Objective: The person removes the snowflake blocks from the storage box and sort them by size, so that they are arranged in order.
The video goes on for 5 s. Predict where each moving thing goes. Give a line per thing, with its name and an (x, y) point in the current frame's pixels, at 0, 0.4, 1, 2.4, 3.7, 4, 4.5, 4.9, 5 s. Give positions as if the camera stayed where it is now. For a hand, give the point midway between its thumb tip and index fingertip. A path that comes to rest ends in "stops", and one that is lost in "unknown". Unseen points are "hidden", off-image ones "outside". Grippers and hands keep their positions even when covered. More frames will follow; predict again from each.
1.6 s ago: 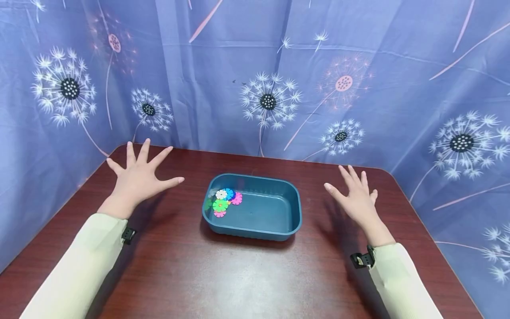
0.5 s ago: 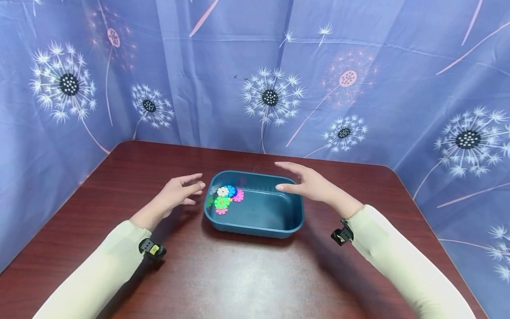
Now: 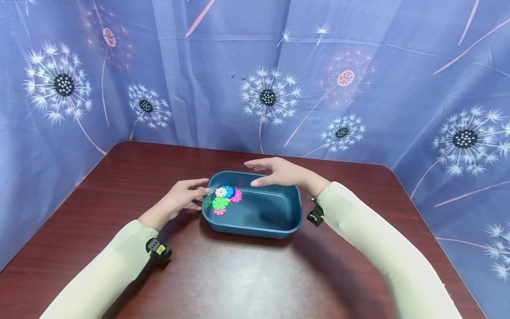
green snowflake block: (220, 204) (220, 204) (220, 204) (219, 202) (235, 188) (235, 211) (231, 237) (226, 246) (224, 247)
right hand: (252, 174) (238, 182) (229, 187) (221, 200) (240, 183) (242, 207) (241, 235) (236, 244) (234, 245)

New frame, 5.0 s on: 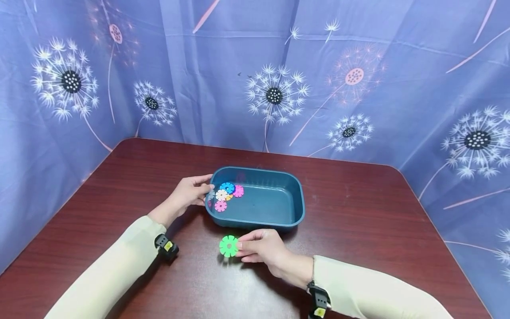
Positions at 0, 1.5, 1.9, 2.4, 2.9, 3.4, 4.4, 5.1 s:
green snowflake block: (229, 246) (220, 245) stops
right hand: (239, 244) (228, 241) (227, 242) (227, 243) (232, 240) (240, 183) (241, 170) (231, 185)

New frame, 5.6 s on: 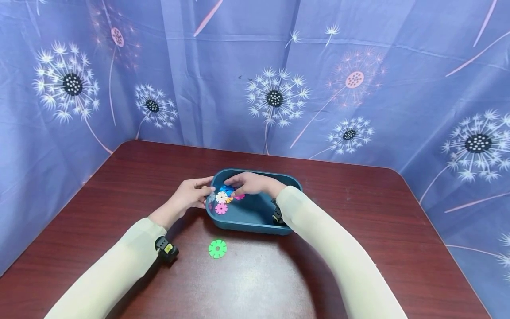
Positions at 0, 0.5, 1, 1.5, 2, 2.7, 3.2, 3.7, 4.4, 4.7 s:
light blue snowflake block: (226, 191) (224, 198) (224, 198) (225, 194) (228, 190) (241, 183) (256, 195) (253, 236) (242, 254) (241, 253)
right hand: (230, 190) (227, 195) (227, 197) (229, 190) (233, 185) (247, 177) (264, 191) (261, 235) (250, 254) (249, 251)

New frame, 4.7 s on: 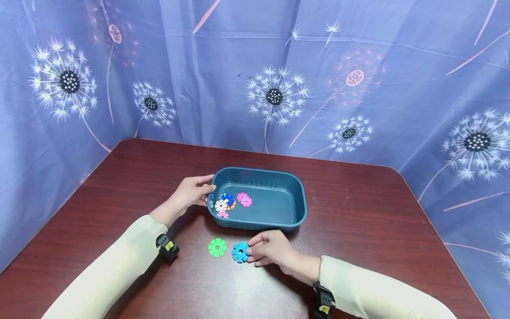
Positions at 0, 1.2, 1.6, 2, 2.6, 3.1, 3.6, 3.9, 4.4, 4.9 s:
right hand: (249, 250) (248, 249) (248, 249) (248, 249) (252, 218) (245, 186) (237, 185) (233, 192) (227, 199) (229, 195)

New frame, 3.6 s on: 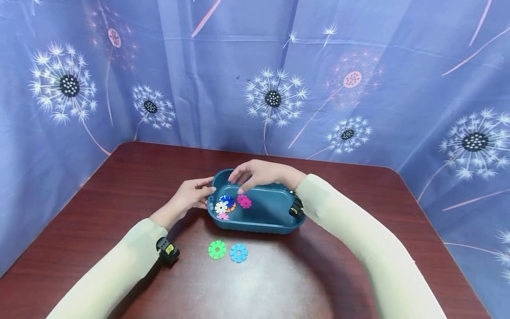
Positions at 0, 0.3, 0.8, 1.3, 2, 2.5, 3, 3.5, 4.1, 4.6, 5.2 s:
dark blue snowflake block: (227, 202) (227, 202) (227, 202) (228, 199) (236, 198) (237, 186) (244, 177) (256, 200) (266, 231) (266, 246) (263, 251)
right hand: (237, 186) (233, 194) (227, 200) (229, 197) (239, 192) (242, 180) (250, 172) (264, 195) (273, 228) (272, 242) (271, 249)

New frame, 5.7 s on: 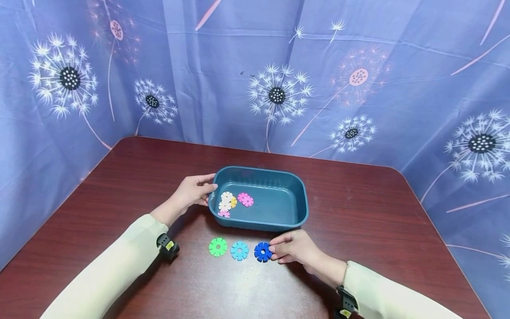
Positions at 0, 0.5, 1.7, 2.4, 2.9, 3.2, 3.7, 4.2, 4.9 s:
right hand: (271, 249) (271, 251) (271, 254) (264, 233) (255, 195) (245, 191) (241, 198) (233, 200) (232, 198)

